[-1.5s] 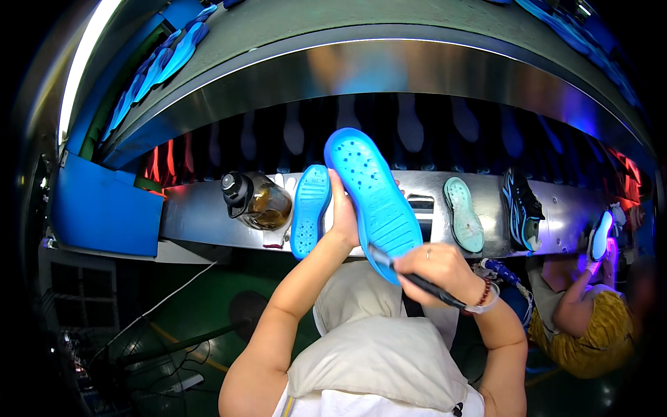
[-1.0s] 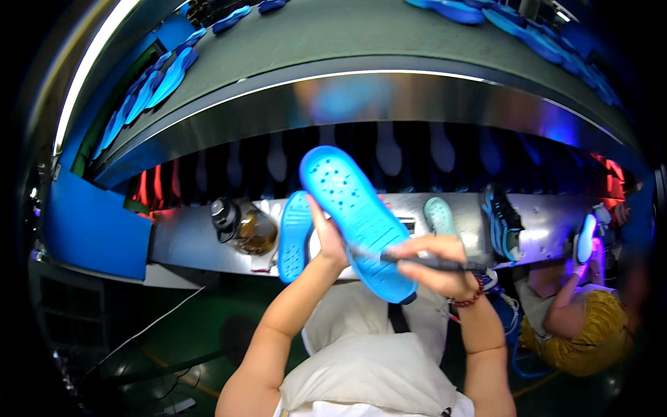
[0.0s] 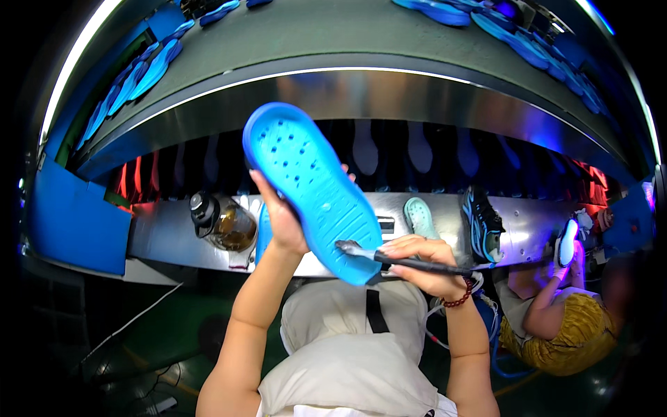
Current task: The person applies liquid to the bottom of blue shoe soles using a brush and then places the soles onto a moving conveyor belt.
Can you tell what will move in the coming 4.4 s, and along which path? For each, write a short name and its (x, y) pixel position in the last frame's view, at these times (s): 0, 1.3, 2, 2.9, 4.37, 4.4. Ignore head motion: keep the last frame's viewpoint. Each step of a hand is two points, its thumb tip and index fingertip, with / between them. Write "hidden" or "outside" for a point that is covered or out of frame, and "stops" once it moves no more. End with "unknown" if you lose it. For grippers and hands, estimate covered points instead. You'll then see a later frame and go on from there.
black-handled glue brush: (404, 262) (397, 256) (410, 287) (420, 221) (452, 227) (454, 228)
blue shoe sole: (313, 195) (374, 150) (383, 246) (377, 227) (206, 37) (206, 37)
blue shoe sole: (432, 9) hidden hidden hidden outside outside
left hand: (247, 175)/(319, 147) (306, 167)/(355, 161) (363, 223)/(375, 234) (340, 215)/(363, 218) (406, 7)/(388, 2) (420, 15)/(399, 5)
right hand: (391, 279)/(385, 264) (390, 274)/(386, 260) (409, 290)/(395, 284) (416, 226)/(410, 219) (450, 232)/(451, 219) (452, 232)/(453, 219)

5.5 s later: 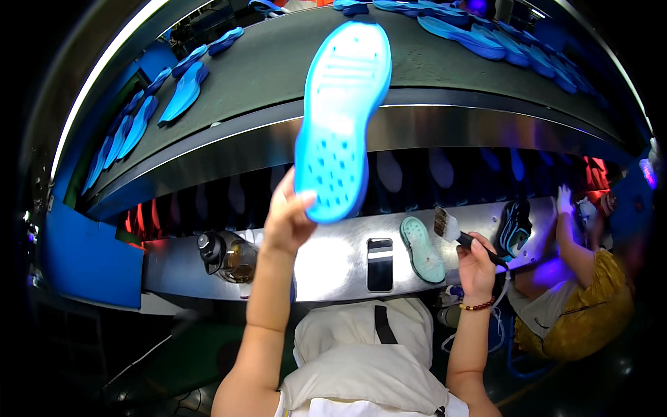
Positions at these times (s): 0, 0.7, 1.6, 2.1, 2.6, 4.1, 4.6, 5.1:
black-handled glue brush: (469, 242) (409, 217) (408, 257) (412, 279) (411, 295) (423, 322) (417, 307) (398, 261)
blue shoe sole: (342, 123) (385, 259) (370, 254) (333, 224) (322, 213) (372, 275) (354, 262) (362, 251)
left hand: (306, 197)/(317, 164) (344, 238)/(391, 233) (320, 231)/(375, 226) (280, 218)/(342, 197) (266, 205)/(337, 182) (334, 264)/(364, 258) (305, 243)/(334, 241) (322, 220)/(371, 219)
right hand: (474, 246)/(471, 234) (399, 221)/(397, 214) (394, 272)/(389, 258) (398, 290)/(394, 277) (408, 301)/(400, 289) (414, 319)/(403, 318) (413, 310)/(404, 306) (389, 264)/(386, 256)

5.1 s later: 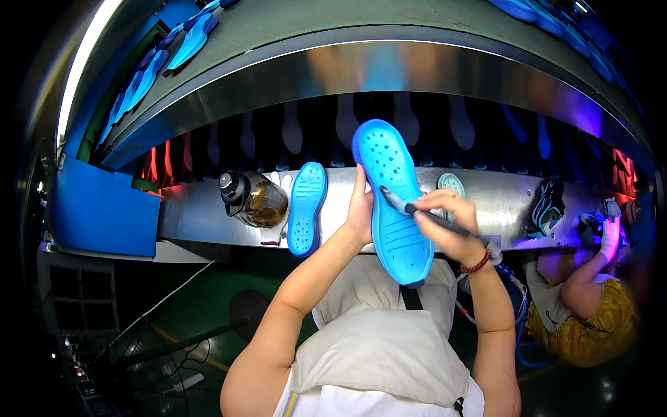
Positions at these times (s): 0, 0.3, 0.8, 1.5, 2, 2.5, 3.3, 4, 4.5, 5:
black-handled glue brush: (432, 218) (430, 256) (429, 278) (440, 232) (440, 241) (455, 260) (467, 234) (451, 184) (445, 241) (476, 213)
blue shoe sole: (393, 202) (374, 200) (358, 170) (398, 129) (411, 122) (429, 215) (394, 202) (400, 182) (400, 181) (225, 26)
left hand: (352, 164)/(406, 168) (329, 165)/(390, 162) (302, 143)/(369, 128) (339, 169)/(395, 147) (340, 146)/(387, 137) (402, 188)/(416, 200) (362, 183)/(376, 192) (370, 178)/(392, 181) (348, 181)/(374, 181) (189, 71)/(224, 41)
right hand: (422, 220)/(420, 211) (421, 253)/(418, 243) (418, 279)/(412, 268) (434, 247)/(433, 229) (427, 255)/(423, 242) (441, 267)/(430, 258) (460, 243)/(452, 231) (444, 179)/(446, 171) (454, 235)/(443, 231) (491, 209)/(480, 205)

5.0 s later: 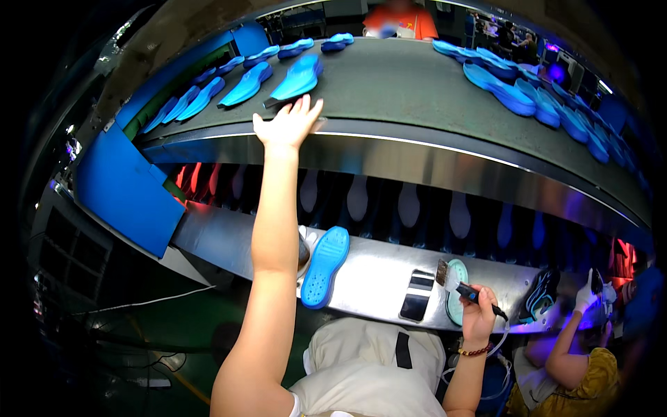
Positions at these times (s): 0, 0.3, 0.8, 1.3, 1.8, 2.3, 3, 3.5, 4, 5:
black-handled glue brush: (471, 294) (480, 296) (485, 299) (482, 304) (491, 291) (463, 285) (452, 279) (454, 279) (456, 280) (461, 278)
blue shoe sole: (500, 89) (500, 89) (507, 87) (492, 117) (393, 223) (417, 277) hidden hidden hidden hidden
left hand: (260, 111)/(294, 96) (351, 89)/(352, 86) (534, 114)/(529, 85) (473, 125)/(462, 120) (354, 239)/(391, 240) (386, 246)/(425, 256) unknown
right hand: (485, 292)/(475, 288) (489, 293)/(483, 289) (489, 299)/(485, 292) (478, 303)/(479, 295) (487, 287)/(486, 281) (462, 285)/(459, 275) (449, 277)/(446, 269) (452, 277)/(448, 270) (455, 278)/(451, 270) (461, 276)/(458, 269)

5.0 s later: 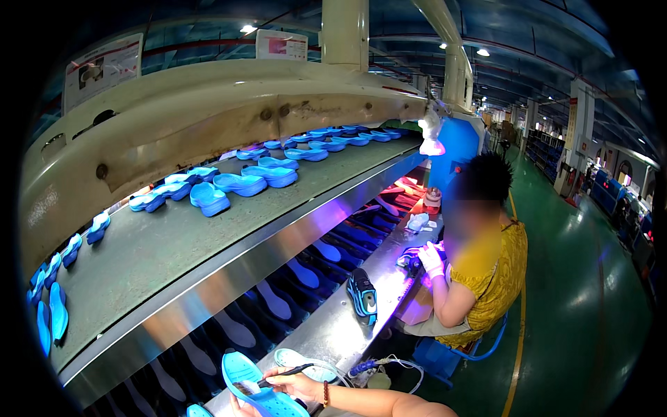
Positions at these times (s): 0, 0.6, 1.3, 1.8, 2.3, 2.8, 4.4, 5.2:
black-handled glue brush: (273, 378) (282, 367) (263, 350) (289, 407) (277, 397) (279, 395) (300, 406) (307, 397)
blue shoe sole: hidden (253, 387) (266, 390) (241, 395) (260, 397) (227, 388) (275, 387) (237, 398)
right hand: (270, 378)/(264, 376) (275, 373)/(264, 371) (259, 350)/(254, 347) (281, 411)/(274, 406) (271, 400)/(258, 393) (280, 402)/(266, 398) (304, 412)/(291, 411) (305, 404)/(290, 400)

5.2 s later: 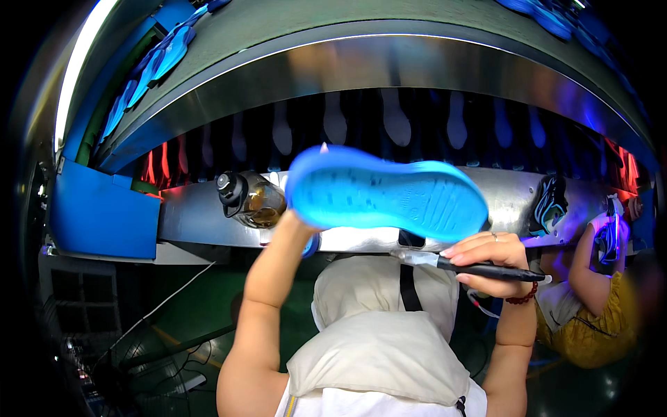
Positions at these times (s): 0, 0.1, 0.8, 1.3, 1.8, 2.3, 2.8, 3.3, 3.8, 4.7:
black-handled glue brush: (469, 268) (459, 228) (438, 263) (447, 252) (446, 219) (450, 229) (452, 247) (465, 261) (478, 230) (461, 227)
blue shoe sole: (386, 196) (392, 195) (387, 194) (372, 155) (402, 117) (419, 119) (444, 183) (423, 220) (413, 206) (384, 144)
left hand: (327, 155)/(375, 166) (352, 158)/(410, 161) (334, 157)/(400, 147) (305, 127)/(383, 110) (358, 156)/(405, 137) (357, 144)/(404, 136) (401, 162)/(429, 171) (416, 192)/(422, 208) (394, 185)/(402, 194) (317, 152)/(357, 149)
right hand: (456, 271)/(451, 255) (451, 234)/(446, 219) (424, 265)/(420, 250) (441, 259)/(437, 243) (447, 231)/(443, 213) (443, 242)/(440, 226) (438, 269)/(432, 254) (453, 259)/(444, 252) (468, 239)/(459, 225) (467, 223)/(456, 220)

